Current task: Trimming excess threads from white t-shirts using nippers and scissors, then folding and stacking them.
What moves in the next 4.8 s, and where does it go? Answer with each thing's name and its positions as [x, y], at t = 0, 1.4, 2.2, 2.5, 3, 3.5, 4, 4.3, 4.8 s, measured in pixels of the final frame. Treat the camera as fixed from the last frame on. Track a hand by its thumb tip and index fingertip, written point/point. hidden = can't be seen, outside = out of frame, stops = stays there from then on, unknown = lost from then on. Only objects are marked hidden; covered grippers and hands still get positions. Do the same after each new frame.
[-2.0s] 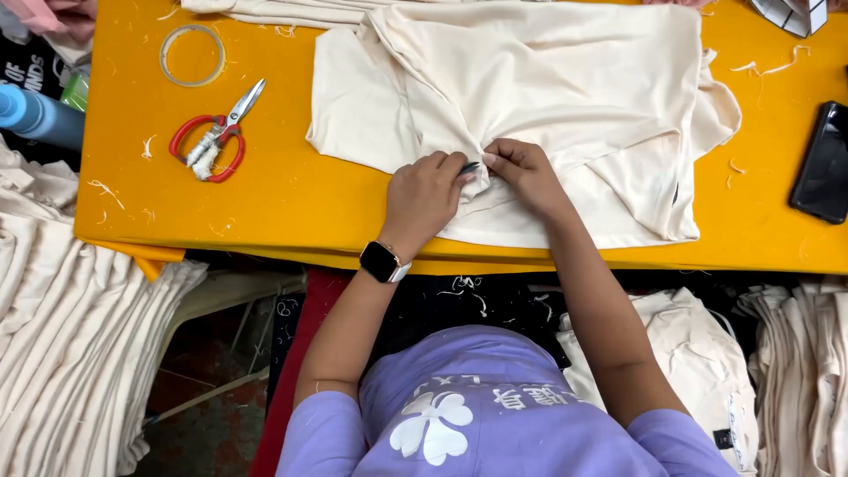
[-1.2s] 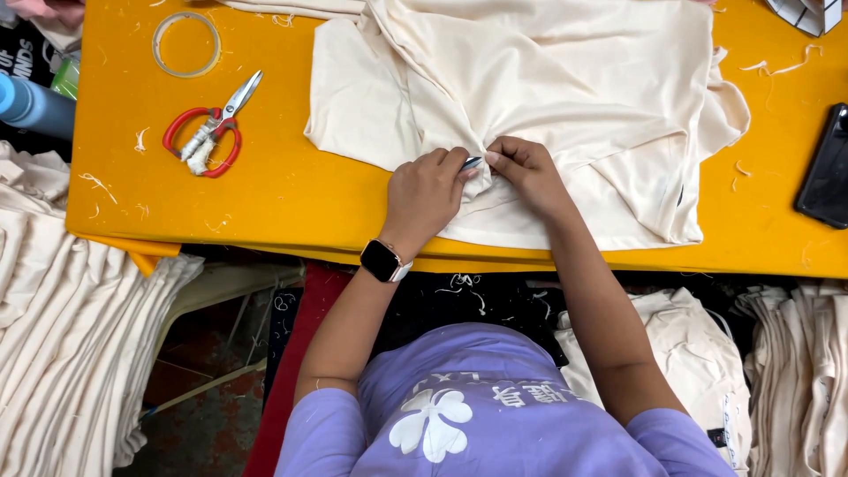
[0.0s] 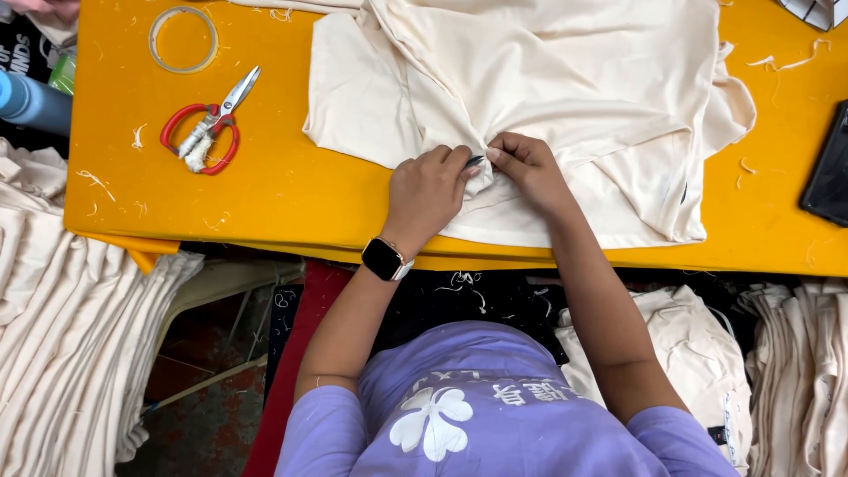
black thread nippers: [469, 163] [466, 159] [464, 155] [461, 154] [437, 153] [449, 151] [441, 145] [454, 168] [468, 164]
left hand: [474, 167]/[467, 157] [471, 163]/[465, 155] [468, 161]/[461, 159] [478, 162]/[470, 150] [456, 146]/[453, 144] [469, 150]/[464, 148] [458, 141]/[452, 141] [464, 168]/[453, 165] [475, 166]/[464, 162]
right hand: [489, 150]/[483, 163] [490, 150]/[483, 162] [488, 152]/[483, 165] [486, 159]/[480, 164] [485, 170]/[484, 166] [484, 172]/[484, 167] [486, 173]/[486, 168] [482, 159]/[478, 163] [486, 156]/[480, 162]

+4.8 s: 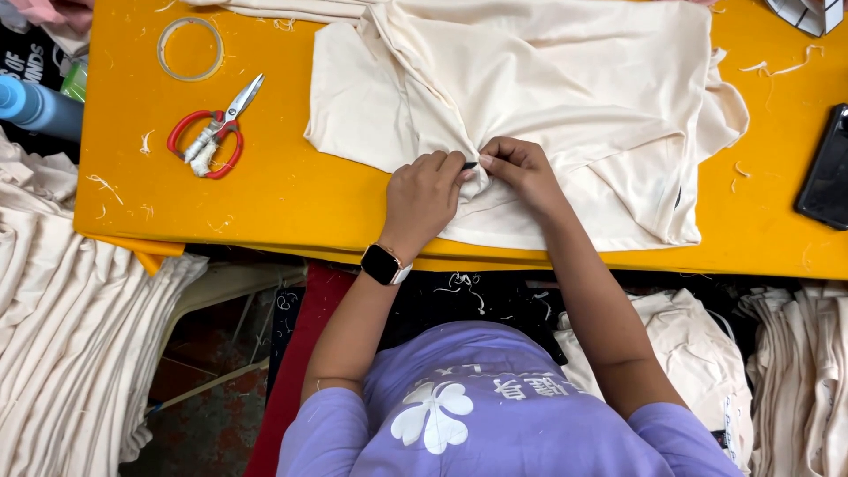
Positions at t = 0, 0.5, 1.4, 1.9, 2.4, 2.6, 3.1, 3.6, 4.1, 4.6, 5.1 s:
right hand: [483, 159]/[477, 165] [475, 160]/[470, 166] [473, 178]/[481, 167] [478, 168]/[499, 143] [491, 156]/[499, 146] [489, 156]/[499, 147] [486, 156]/[501, 148] [486, 156]/[505, 146] [486, 156]/[506, 148] [476, 152]/[496, 137] [491, 147]/[503, 141]

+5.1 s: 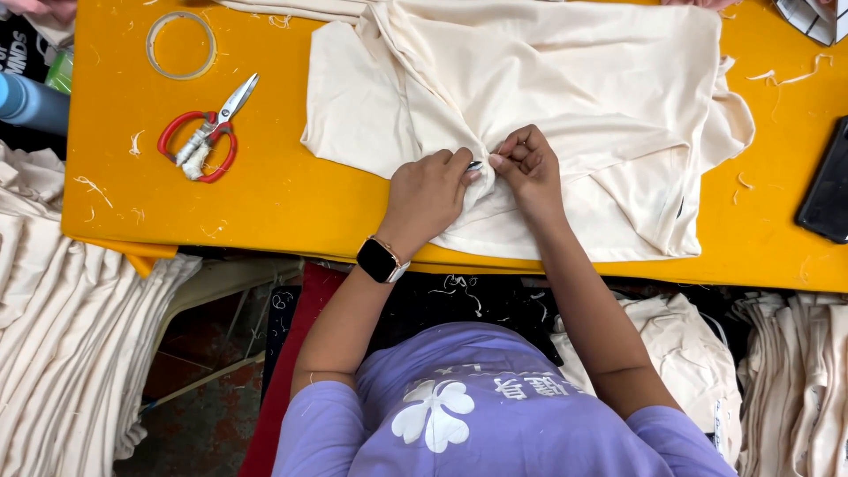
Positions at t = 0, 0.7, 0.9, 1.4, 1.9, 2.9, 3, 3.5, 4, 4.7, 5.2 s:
white t-shirt: [533, 121] [537, 122] [538, 124] [540, 134] [537, 138] [528, 138] [528, 137] [530, 139] [524, 142] [527, 174] [546, 137]
black thread nippers: [472, 166] [339, 154] [307, 191] stops
left hand: [473, 172]/[465, 168] [345, 161]/[336, 148] [437, 220]/[432, 189] [455, 167]/[474, 176] [439, 165]/[458, 169] [407, 155]/[424, 154] [408, 154]/[425, 153] [396, 152]/[412, 146] [319, 190]/[313, 185] [295, 230]/[275, 234] [236, 157]/[229, 131]
right hand: [493, 156]/[505, 150] [523, 175]/[536, 153] [519, 209]/[512, 200] [535, 147]/[542, 137] [478, 210]/[478, 205] [521, 180]/[514, 181] [500, 192]/[490, 187] [565, 200]/[536, 228] [622, 203]/[647, 168] [675, 283]/[704, 265] [758, 255]/[758, 237]

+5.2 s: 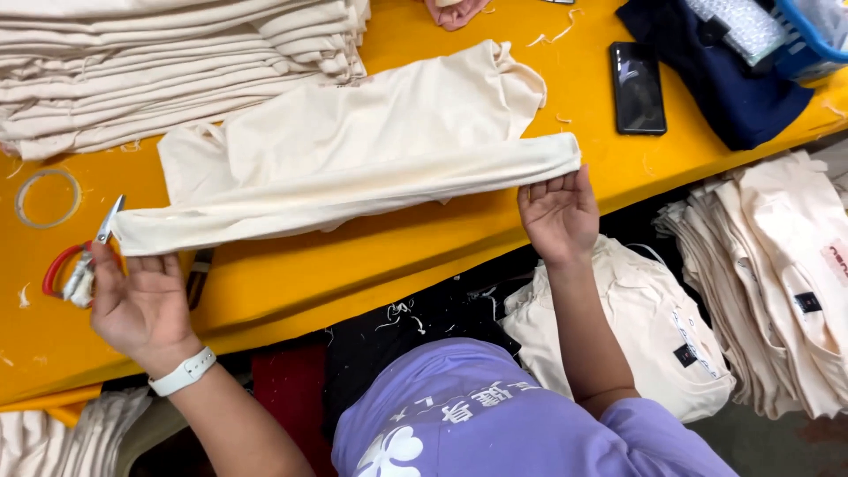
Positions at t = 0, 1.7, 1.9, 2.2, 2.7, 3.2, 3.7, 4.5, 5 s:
white t-shirt: [360, 148] [377, 168] [332, 178] [370, 165] [350, 165] [352, 147] [338, 148] stops
red-handled scissors: [90, 258] [90, 258] [90, 258] [90, 258] [90, 258] [93, 255] [80, 248] [380, 263] [389, 260]
left hand: [106, 267]/[95, 249] [190, 309]/[212, 255] [229, 312]/[240, 265] [248, 277]/[196, 253] [185, 263]/[150, 242] [79, 250]/[59, 258] [106, 273]/[65, 270] [373, 294]/[369, 250] [381, 295]/[376, 259]
right hand: [584, 170]/[573, 156] [648, 127]/[623, 104] unknown

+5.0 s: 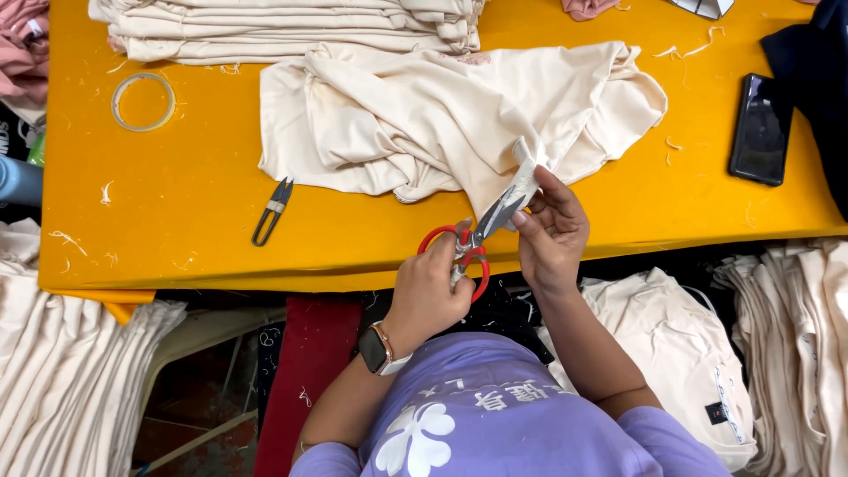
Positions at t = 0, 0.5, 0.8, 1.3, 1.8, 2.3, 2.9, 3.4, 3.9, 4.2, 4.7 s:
red-handled scissors: [472, 242] [468, 243] [473, 243] [462, 204] [442, 225] [453, 248] [467, 241] [437, 217] [420, 202] [467, 250] [474, 245]
left hand: [459, 276]/[462, 239] [455, 274]/[459, 235] [458, 278]/[466, 251] [494, 216]/[476, 195] [454, 245]/[444, 214] [441, 276]/[444, 241] [458, 270]/[460, 242] [478, 233]/[460, 207] [458, 207]/[443, 190] [461, 273]/[461, 243] [463, 274]/[468, 250]

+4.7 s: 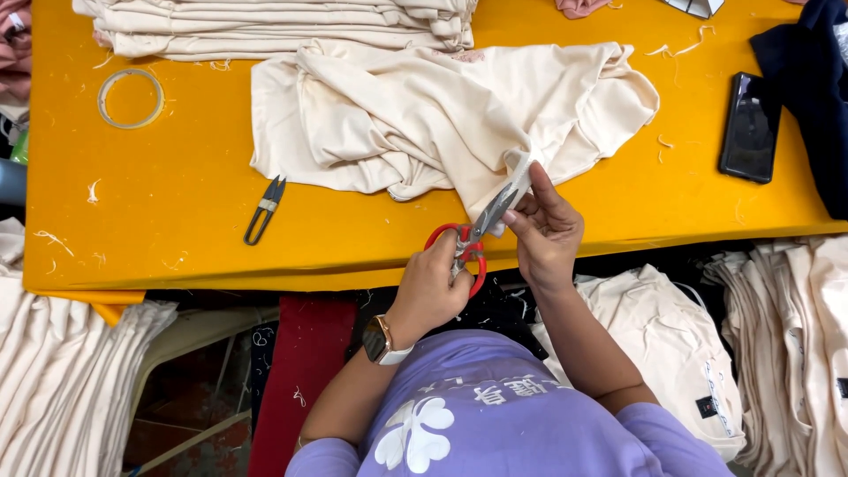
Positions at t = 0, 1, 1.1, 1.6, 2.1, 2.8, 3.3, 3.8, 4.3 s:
white t-shirt: [453, 118] [450, 119] [450, 118] [451, 119] [451, 118] [452, 119] [454, 120] [454, 127] [440, 129]
red-handled scissors: [470, 241] [459, 214] [473, 206] [433, 182] [405, 198] [407, 211] [433, 231] [416, 261] [389, 296]
left hand: [460, 270]/[464, 246] [481, 222]/[470, 201] [475, 216]/[472, 196] [468, 201]/[456, 183] [430, 213]/[421, 187] [420, 226]/[412, 210] [458, 249]/[441, 230] [427, 282]/[420, 259] [390, 324]/[390, 299]
right hand: [501, 218]/[537, 170] [491, 224]/[513, 181] [493, 223]/[511, 184] [483, 222]/[504, 175] [485, 219]/[506, 172] [479, 222]/[510, 169] [481, 220]/[494, 177] [475, 209]/[483, 155] [451, 171]/[450, 125]

